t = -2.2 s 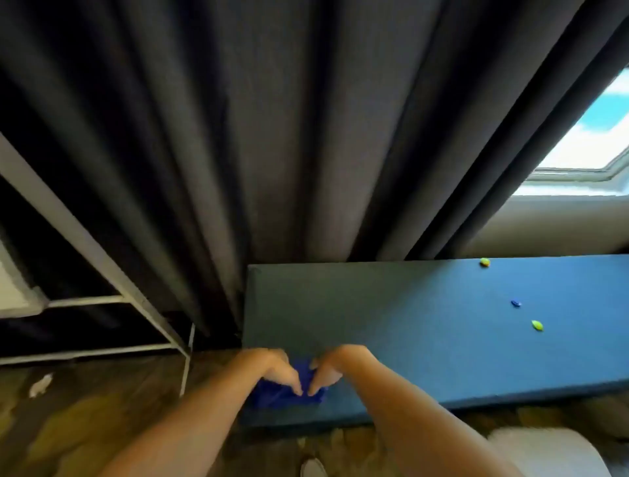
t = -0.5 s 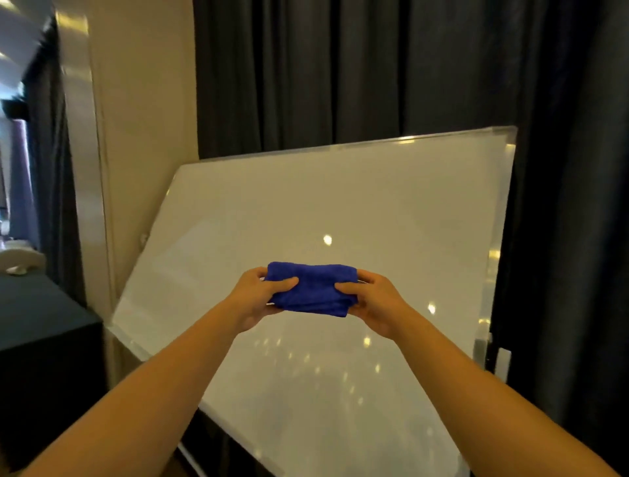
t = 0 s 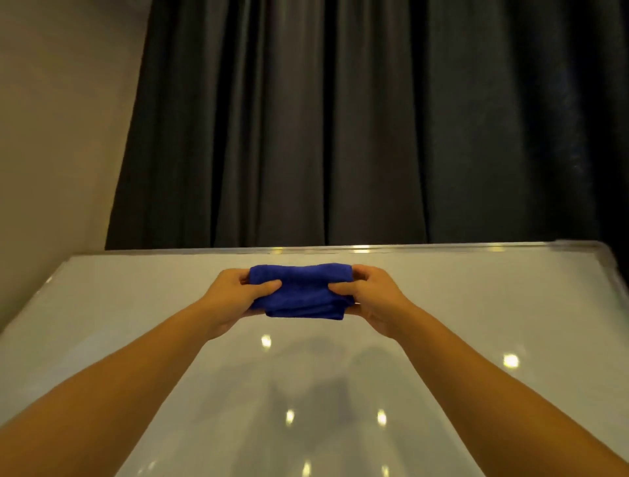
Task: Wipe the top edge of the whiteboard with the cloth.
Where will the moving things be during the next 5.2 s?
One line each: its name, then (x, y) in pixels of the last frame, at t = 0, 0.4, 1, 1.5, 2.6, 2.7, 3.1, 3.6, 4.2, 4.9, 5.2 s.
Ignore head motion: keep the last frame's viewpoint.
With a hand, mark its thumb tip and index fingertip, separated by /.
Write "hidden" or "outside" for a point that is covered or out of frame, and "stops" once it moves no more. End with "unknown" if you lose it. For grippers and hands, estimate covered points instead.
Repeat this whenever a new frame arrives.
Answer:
blue cloth: (302, 290) (307, 244) (322, 238) (338, 241) (439, 238) (406, 239) (451, 241) (560, 232) outside outside outside
left hand: (278, 282)/(276, 276) (290, 238)/(283, 241) (292, 245)/(287, 244) (302, 262)/(295, 246) (355, 272)/(337, 236) (373, 271)/(351, 235) (426, 281)/(397, 238) (516, 313)/(493, 252) (562, 368)/(531, 290) outside outside
right hand: (330, 285)/(331, 270) (328, 241)/(326, 228) (299, 260)/(320, 230) (309, 257)/(332, 230) (406, 256)/(426, 233) (377, 268)/(387, 242) (421, 269)/(427, 244) (525, 256)/(556, 230) (557, 443)/outside outside outside

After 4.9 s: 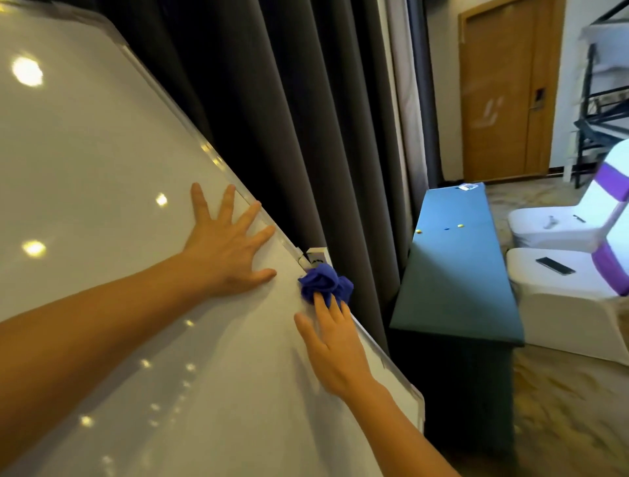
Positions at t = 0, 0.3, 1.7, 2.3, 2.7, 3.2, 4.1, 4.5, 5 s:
blue cloth: (325, 285) (354, 301) (376, 371) (382, 420) outside outside outside (445, 429) outside
left hand: (279, 269)/(276, 215) (299, 280)/(293, 224) (350, 417)/(348, 350) (350, 428)/(352, 366) (353, 433)/(359, 373) (369, 445)/(377, 387) (389, 427)/(392, 382) outside/(390, 433) outside
right hand: (299, 315)/(318, 286) (325, 314)/(341, 295) (370, 400)/(374, 381) (382, 434)/(376, 425) outside outside outside (450, 426)/(435, 424) outside

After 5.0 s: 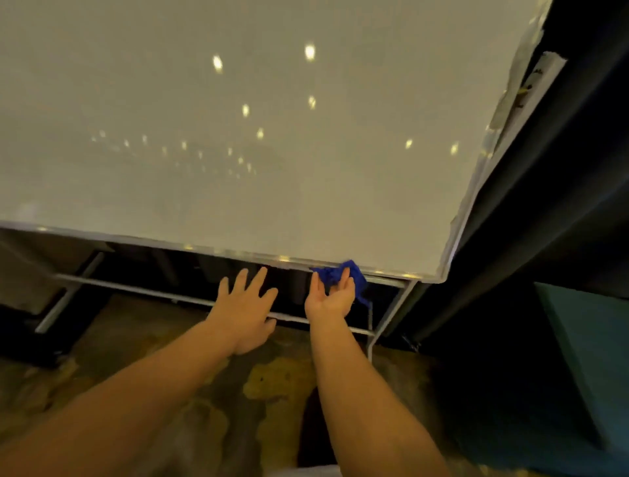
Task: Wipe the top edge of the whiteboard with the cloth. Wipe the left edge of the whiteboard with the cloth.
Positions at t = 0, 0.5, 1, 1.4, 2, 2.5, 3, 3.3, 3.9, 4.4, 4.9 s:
blue cloth: (340, 279) (322, 281) (305, 285) (306, 280) (271, 281) (303, 281) (286, 268) (278, 271) (278, 268) (288, 262) (254, 260)
left hand: (275, 318)/(275, 284) (287, 275)/(305, 284) (282, 278)/(301, 260) (301, 271)/(293, 263) (261, 305)/(252, 304) (275, 286)/(279, 274) (302, 284)/(325, 272) (315, 254)/(321, 250) (321, 240)/(312, 255) (321, 228)/(312, 268) (321, 222)/(300, 271)
right hand: (344, 273)/(338, 265) (327, 280)/(321, 257) (323, 291)/(287, 294) (288, 276)/(258, 275) (255, 260)/(252, 259) (324, 275)/(277, 304) (289, 280)/(274, 287) (282, 268)/(268, 293) (307, 272)/(292, 290) (297, 260)/(288, 273) (283, 260)/(267, 275)

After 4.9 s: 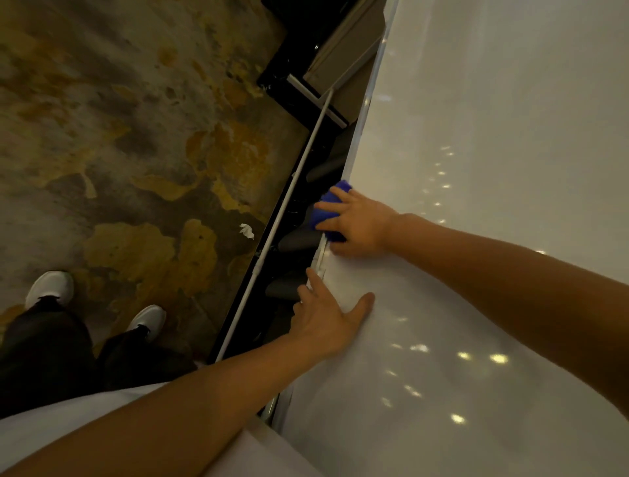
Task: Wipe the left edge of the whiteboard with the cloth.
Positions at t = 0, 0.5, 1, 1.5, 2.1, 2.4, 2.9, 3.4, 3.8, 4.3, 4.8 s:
blue cloth: (333, 209) (349, 191) (369, 149) (385, 94) (410, 39) (413, 23) (413, 0) outside outside outside outside
left hand: (373, 295)/(310, 266) (379, 267)/(318, 249) (392, 224)/(341, 224) (415, 138)/(370, 148) (424, 71)/(389, 85) (410, 66)/(395, 71) (412, 21)/(398, 58) outside/(399, 36) outside outside outside
right hand: (328, 243)/(312, 225) (341, 217)/(328, 196) (344, 172)/(349, 148) (367, 105)/(366, 104) (393, 43)/(392, 40) (395, 28)/(400, 18) (397, 1)/outside outside outside outside outside

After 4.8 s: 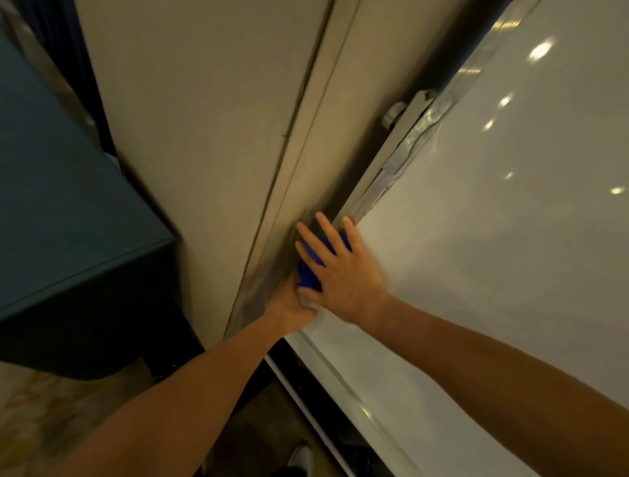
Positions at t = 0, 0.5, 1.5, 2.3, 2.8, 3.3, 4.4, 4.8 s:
blue cloth: (321, 259) (349, 221) (446, 115) outside outside outside outside outside
left hand: (323, 298)/(312, 271) (319, 255)/(313, 264) (403, 170)/(386, 165) (552, 12)/(526, 54) (548, 10)/(519, 62) (622, 107)/(572, 6) (623, 133)/(575, 44) (619, 135)/(577, 50)
right hand: (298, 287)/(297, 237) (346, 237)/(334, 187) (458, 130)/(475, 42) outside outside outside outside outside

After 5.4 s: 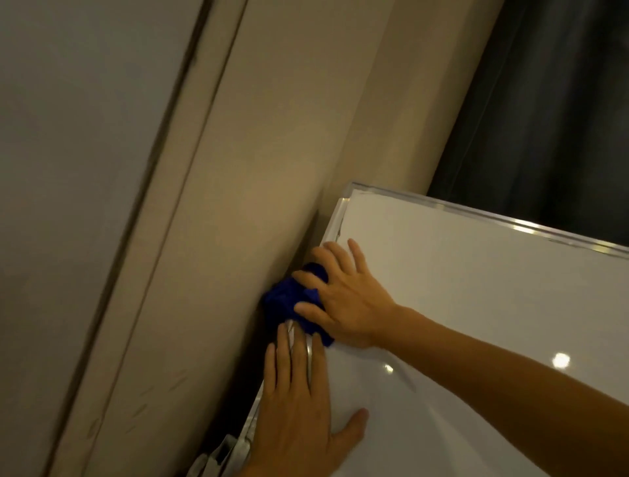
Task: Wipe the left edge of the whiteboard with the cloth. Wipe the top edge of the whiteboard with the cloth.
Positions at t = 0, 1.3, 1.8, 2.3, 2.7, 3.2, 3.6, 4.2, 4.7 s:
blue cloth: (298, 302) (444, 194) (415, 181) (412, 185) (507, 207) outside outside outside outside
left hand: (363, 407)/(310, 348) (424, 215)/(383, 174) (406, 223)/(368, 175) (405, 236)/(355, 197) (492, 250)/(443, 205) outside outside outside outside
right hand: (296, 303)/(293, 269) (448, 202)/(432, 176) (378, 195)/(382, 173) (391, 211)/(387, 188) (483, 251)/(485, 212) outside outside outside outside

